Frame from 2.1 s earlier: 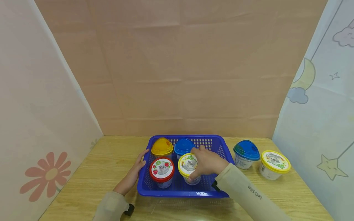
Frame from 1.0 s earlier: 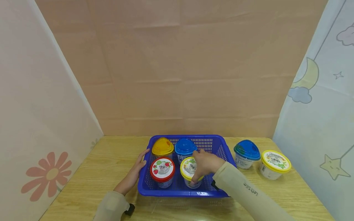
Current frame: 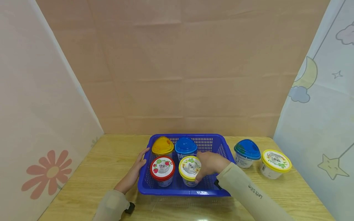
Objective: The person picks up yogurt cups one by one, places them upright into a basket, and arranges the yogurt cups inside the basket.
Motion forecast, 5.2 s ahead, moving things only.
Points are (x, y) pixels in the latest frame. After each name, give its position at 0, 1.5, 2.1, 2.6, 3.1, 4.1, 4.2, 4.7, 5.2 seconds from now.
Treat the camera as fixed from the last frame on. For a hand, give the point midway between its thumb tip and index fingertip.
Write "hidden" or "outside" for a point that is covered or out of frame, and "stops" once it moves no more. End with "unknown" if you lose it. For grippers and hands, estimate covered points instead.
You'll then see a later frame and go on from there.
right hand: (199, 173) (203, 154) (234, 141) (253, 149) (256, 151) (252, 150) (251, 150) (250, 150) (252, 147)

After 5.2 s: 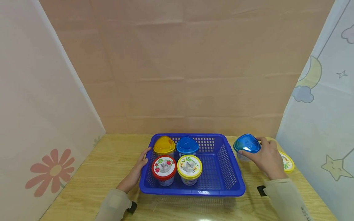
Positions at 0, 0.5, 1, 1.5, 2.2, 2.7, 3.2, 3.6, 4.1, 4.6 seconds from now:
yogurt cup with blue domed lid: (246, 148) (247, 144) (245, 140) (239, 139) (229, 138) (223, 140) (220, 141) (218, 140) (215, 143) (214, 147)
right hand: (253, 147) (256, 142) (254, 137) (249, 136) (239, 135) (232, 136) (228, 137) (226, 136) (222, 138) (220, 142)

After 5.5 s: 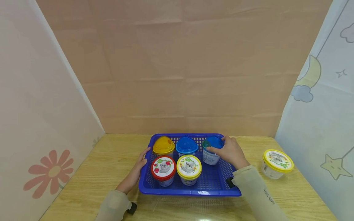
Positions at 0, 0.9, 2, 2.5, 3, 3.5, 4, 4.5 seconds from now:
right hand: (219, 145) (218, 147) (218, 148) (221, 142) (241, 137) (267, 146) (282, 157) (284, 162)

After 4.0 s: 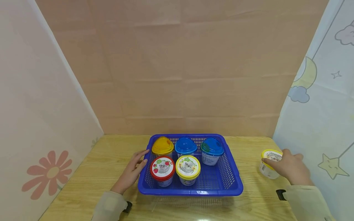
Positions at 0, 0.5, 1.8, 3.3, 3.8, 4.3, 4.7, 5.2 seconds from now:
yogurt cup with yellow-rimmed white lid: (273, 164) (273, 164) (272, 164) (270, 162) (268, 158) (265, 155) (263, 153) (259, 151)
right hand: (280, 156) (281, 162) (282, 164) (281, 162) (280, 157) (277, 154) (274, 153) (270, 151)

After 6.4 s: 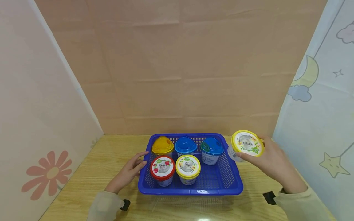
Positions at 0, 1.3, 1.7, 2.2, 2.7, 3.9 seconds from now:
yogurt cup with yellow-rimmed white lid: (245, 146) (219, 155) (215, 160) (213, 165) (214, 169) (214, 171)
right hand: (253, 146) (225, 153) (220, 157) (218, 164) (218, 168) (218, 171)

